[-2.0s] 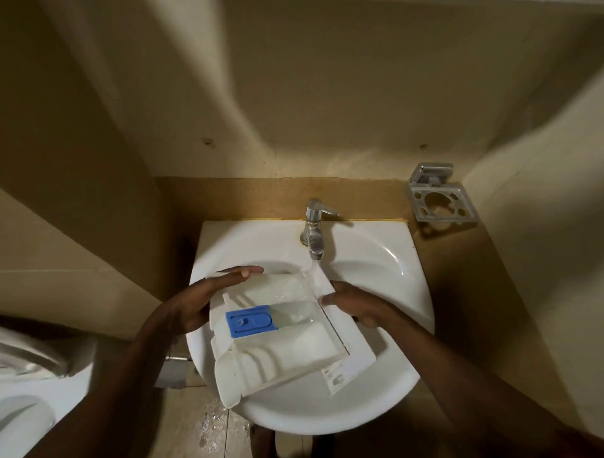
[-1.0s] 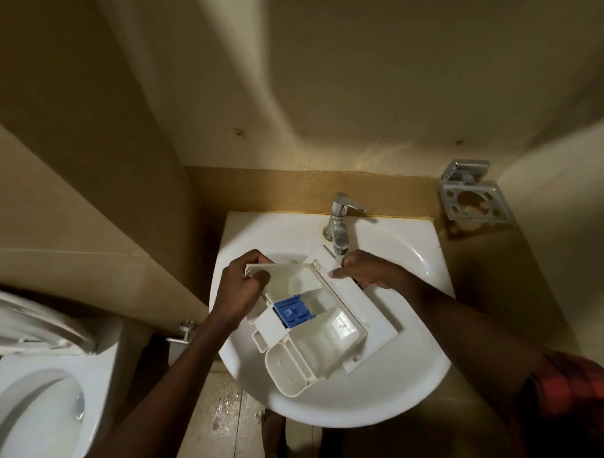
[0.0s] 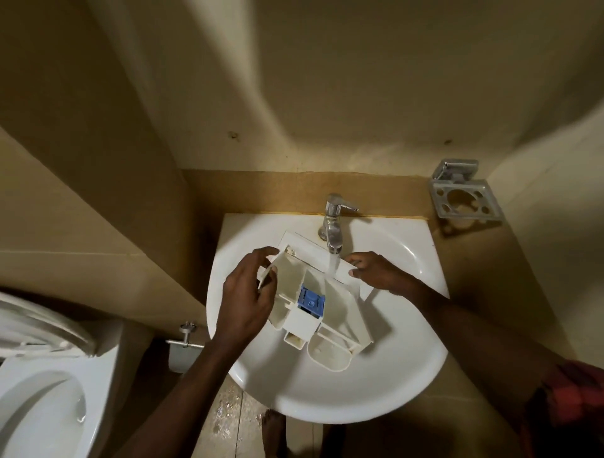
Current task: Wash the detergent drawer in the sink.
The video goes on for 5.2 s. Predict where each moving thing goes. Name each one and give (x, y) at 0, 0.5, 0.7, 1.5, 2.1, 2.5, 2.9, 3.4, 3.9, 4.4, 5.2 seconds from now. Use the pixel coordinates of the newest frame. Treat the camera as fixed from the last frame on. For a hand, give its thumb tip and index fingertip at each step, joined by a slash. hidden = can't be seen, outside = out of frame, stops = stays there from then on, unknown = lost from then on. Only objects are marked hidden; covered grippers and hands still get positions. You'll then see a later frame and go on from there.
white detergent drawer with blue insert: (316, 300) (326, 301) (326, 297) (320, 334) (330, 330) (335, 323) (334, 314) (360, 316) (368, 313) (328, 305) (330, 306)
left hand: (272, 267)/(277, 253) (274, 279)/(280, 265) (268, 270)/(274, 257) (320, 281)/(312, 274) (300, 276)/(302, 273) (300, 274)/(296, 274) (306, 276)/(312, 272) (322, 286)/(332, 302) (339, 302)/(343, 288) (287, 281)/(287, 279) (298, 287)/(287, 293)
right hand: (350, 273)/(342, 263) (363, 267)/(361, 267) (370, 262)/(370, 267) (337, 265)/(336, 265) (334, 272)/(337, 278) (355, 296)/(348, 294) (343, 283)/(333, 273) (369, 283)/(368, 276) (377, 278)/(369, 270) (347, 217)/(351, 222) (350, 223)/(342, 231)

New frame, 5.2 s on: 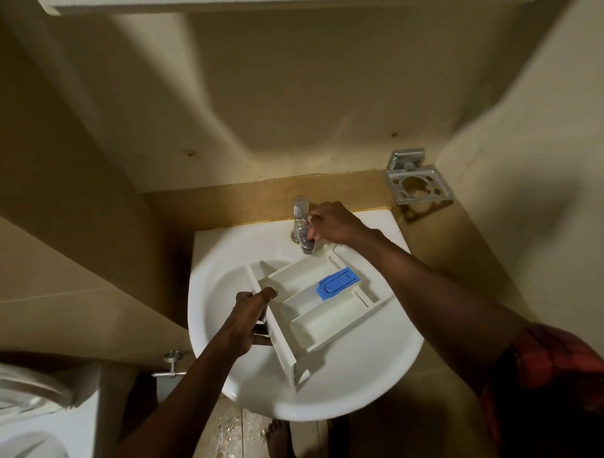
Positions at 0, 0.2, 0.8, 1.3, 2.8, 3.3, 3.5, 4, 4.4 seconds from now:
white detergent drawer with blue insert: (311, 304) (314, 302) (329, 312) (275, 315) (272, 278) (280, 269) (276, 263) (251, 282) (202, 329)
left hand: (277, 292)/(268, 300) (279, 294)/(270, 300) (292, 297)/(291, 316) (253, 295)/(218, 289) (287, 319)/(295, 260) (302, 321)/(318, 266) (293, 315)/(309, 263) (273, 357)/(287, 306) (245, 445)/(231, 372)
right hand: (317, 221)/(311, 230) (321, 224)/(311, 222) (357, 275)/(363, 259) (315, 291)/(319, 293) (330, 304)/(333, 278) (333, 298)/(341, 275) (335, 294)/(341, 269) (323, 285)/(330, 266) (294, 314)/(296, 291)

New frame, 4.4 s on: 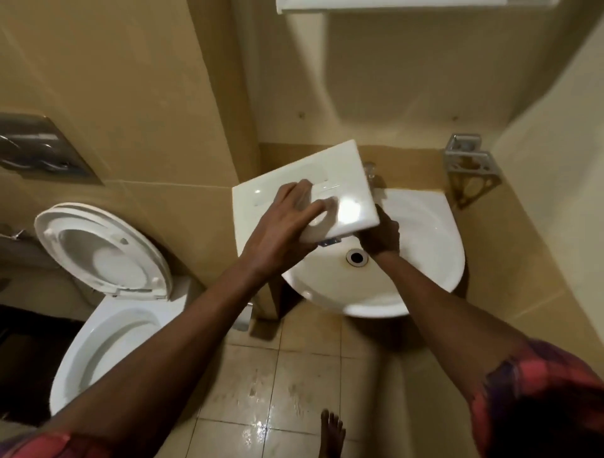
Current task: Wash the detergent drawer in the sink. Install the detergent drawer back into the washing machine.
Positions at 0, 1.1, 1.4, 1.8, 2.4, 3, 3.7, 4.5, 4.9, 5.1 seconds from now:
white detergent drawer with blue insert: (304, 200) outside outside outside hidden hidden outside outside outside outside
left hand: (329, 237)/(328, 200) outside outside unknown
right hand: (357, 226)/(360, 212) outside outside outside outside unknown

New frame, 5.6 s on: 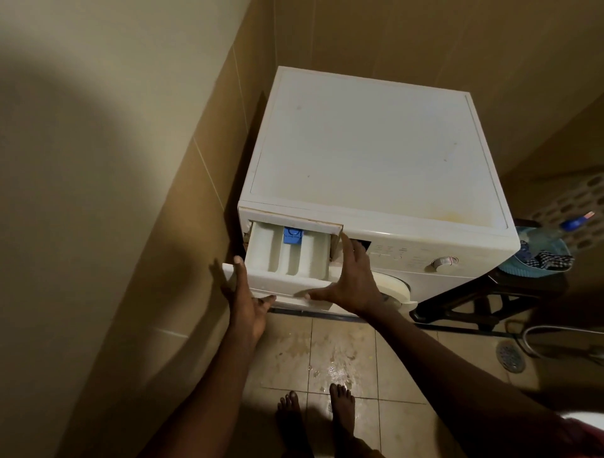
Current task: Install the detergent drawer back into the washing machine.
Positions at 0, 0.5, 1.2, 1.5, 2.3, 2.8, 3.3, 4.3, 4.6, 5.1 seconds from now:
white detergent drawer with blue insert: (285, 264) (283, 259) (283, 237) (284, 233) (286, 237) (287, 237) (284, 253) (283, 270) (283, 267) (287, 242)
left hand: (249, 261)/(235, 270) (258, 259)/(254, 271) (282, 224)/(275, 235) (282, 219)/(276, 234) (289, 217)/(291, 229) (292, 218)/(289, 225) (285, 250)/(279, 256) (279, 288)/(270, 292) (280, 282)/(272, 285) (290, 228)/(284, 238)
right hand: (303, 294)/(339, 232) (306, 281)/(326, 210) (315, 236)/(327, 205) (315, 233)/(327, 205) (338, 210)/(358, 189) (338, 207)/(356, 189) (340, 209)/(355, 190) (364, 222)/(367, 208) stops

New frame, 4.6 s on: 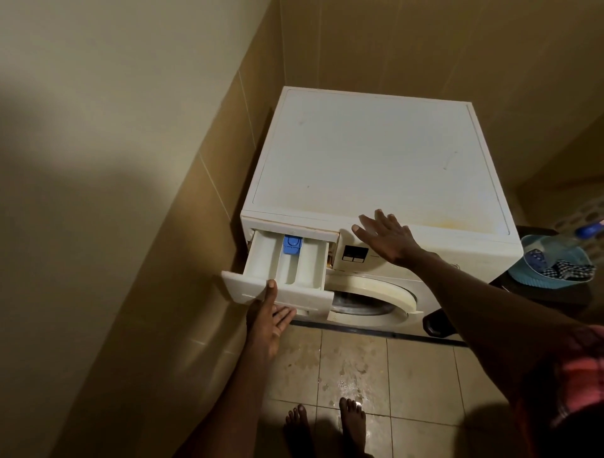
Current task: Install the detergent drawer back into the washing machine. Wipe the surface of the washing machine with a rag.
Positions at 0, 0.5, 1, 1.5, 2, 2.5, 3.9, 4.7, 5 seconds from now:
white detergent drawer with blue insert: (283, 274) (289, 249) (289, 241) stops
clear spray bottle with blue nozzle: (561, 246) (561, 246) (561, 246) (561, 246) (561, 246) (561, 246) (571, 239) outside outside
black and white checkered rag: (573, 271) (573, 271) (573, 271) (573, 271) (573, 271) (573, 271) (578, 255) outside outside
left hand: (277, 287)/(272, 291) (288, 236)/(284, 246) (287, 227)/(289, 241) (384, 219)/(388, 230) (565, 205)/(573, 206) outside/(589, 209) (582, 240)/(583, 222) outside outside
right hand: (357, 229)/(363, 215) (359, 229)/(364, 215) (361, 224)/(363, 217) (503, 268)/(501, 258) outside outside (564, 261)/(583, 254) outside outside

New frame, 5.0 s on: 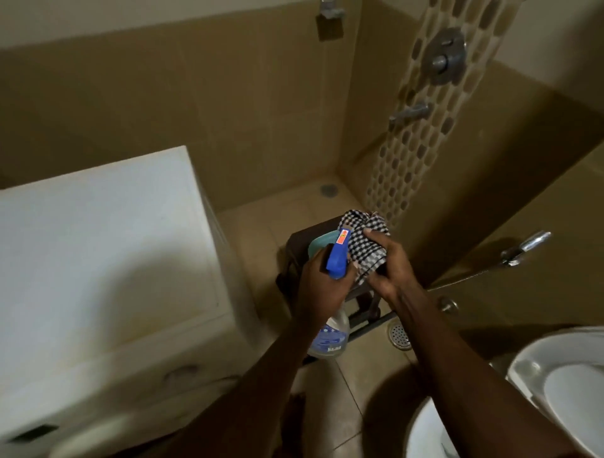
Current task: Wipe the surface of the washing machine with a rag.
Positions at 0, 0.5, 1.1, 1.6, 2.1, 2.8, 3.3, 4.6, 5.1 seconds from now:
clear spray bottle with blue nozzle: (332, 304) (228, 413) outside outside outside outside outside outside outside
black and white checkered rag: (366, 241) (283, 276) outside outside outside outside outside outside outside
left hand: (353, 266)/(346, 249) (233, 346)/(229, 341) outside outside outside outside outside outside outside
right hand: (362, 233)/(347, 228) (286, 261)/(275, 255) outside outside outside outside outside outside outside

